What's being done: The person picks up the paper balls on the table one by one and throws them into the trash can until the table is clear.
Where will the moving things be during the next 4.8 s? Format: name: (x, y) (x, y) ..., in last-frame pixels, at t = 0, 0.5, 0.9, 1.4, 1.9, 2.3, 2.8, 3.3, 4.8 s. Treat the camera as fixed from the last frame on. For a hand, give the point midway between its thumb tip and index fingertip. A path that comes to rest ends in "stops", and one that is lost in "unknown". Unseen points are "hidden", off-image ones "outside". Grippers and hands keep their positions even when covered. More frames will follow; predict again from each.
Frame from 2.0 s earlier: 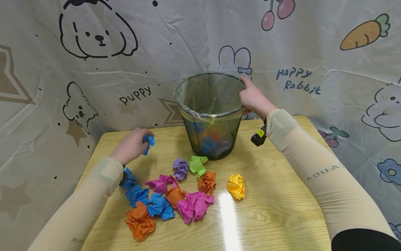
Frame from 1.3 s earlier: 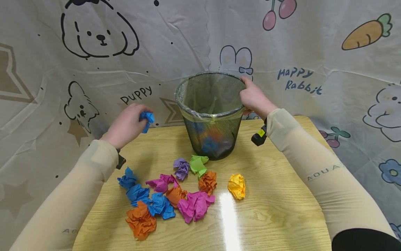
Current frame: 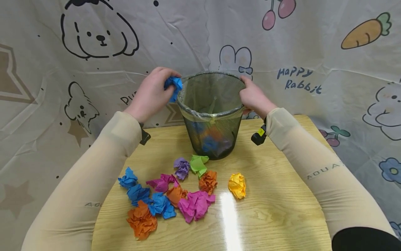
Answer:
blue crumpled paper ball: (175, 86) (196, 87) (206, 93) (209, 90) (212, 137) stops
left hand: (174, 83) (195, 85) (204, 90) (207, 88) (206, 84) (194, 85) (171, 94) (169, 117) (186, 164)

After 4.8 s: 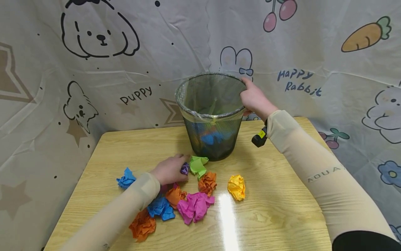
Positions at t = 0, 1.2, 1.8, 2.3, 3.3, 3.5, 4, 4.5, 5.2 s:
purple crumpled paper ball: (184, 169) (182, 167) (169, 147) (158, 132) (158, 94) (168, 89) (201, 91) (208, 94) hidden
left hand: (186, 165) (181, 166) (170, 147) (160, 131) (161, 94) (172, 89) (202, 92) (209, 95) (208, 88)

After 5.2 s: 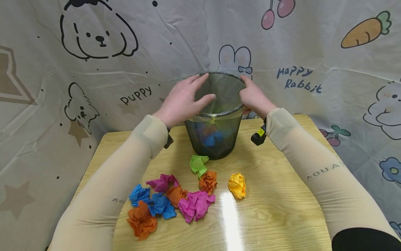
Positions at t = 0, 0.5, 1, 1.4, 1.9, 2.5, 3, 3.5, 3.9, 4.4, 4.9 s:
blue crumpled paper ball: (128, 180) (128, 180) (128, 180) (128, 180) (128, 180) (128, 180) (130, 178) (132, 176) (132, 171) (135, 151) (146, 126)
left hand: (207, 87) (185, 88) (158, 100) (147, 114) (139, 142) (132, 165) (136, 171) (135, 172) (135, 167) (140, 147) (151, 122)

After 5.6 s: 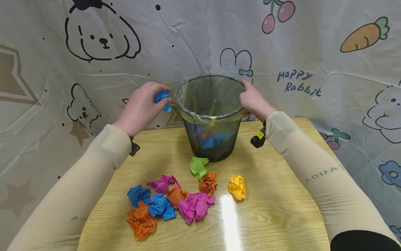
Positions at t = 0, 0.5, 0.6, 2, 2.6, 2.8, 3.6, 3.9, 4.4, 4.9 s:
blue crumpled paper ball: (163, 100) (183, 89) (185, 88) (202, 132) stops
left hand: (168, 97) (187, 87) (189, 87) (204, 90) (182, 91) (172, 98) (169, 156) (168, 171) (167, 180) (167, 182)

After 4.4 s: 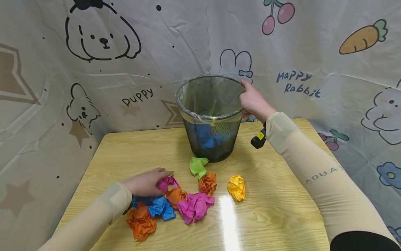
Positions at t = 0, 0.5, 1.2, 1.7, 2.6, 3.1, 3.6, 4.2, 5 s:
pink crumpled paper ball: (166, 183) (167, 183) (166, 179) (163, 171) (154, 128) (160, 102) (173, 92) (198, 88) (213, 95)
left hand: (167, 180) (166, 182) (166, 177) (163, 168) (154, 129) (159, 102) (172, 92) (193, 91) (208, 98)

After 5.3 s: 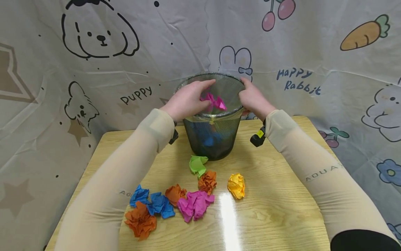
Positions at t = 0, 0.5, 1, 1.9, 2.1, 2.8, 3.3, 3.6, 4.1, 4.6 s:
pink crumpled paper ball: (215, 102) (222, 127) stops
blue crumpled paper ball: (139, 196) (139, 196) (139, 196) (139, 196) (139, 196) (139, 196) (139, 194) (141, 195) (142, 189) (142, 171)
left hand: (209, 93) (209, 88) (189, 86) (172, 123) (177, 138) (146, 177) (143, 194) (143, 191) (144, 189) (144, 168)

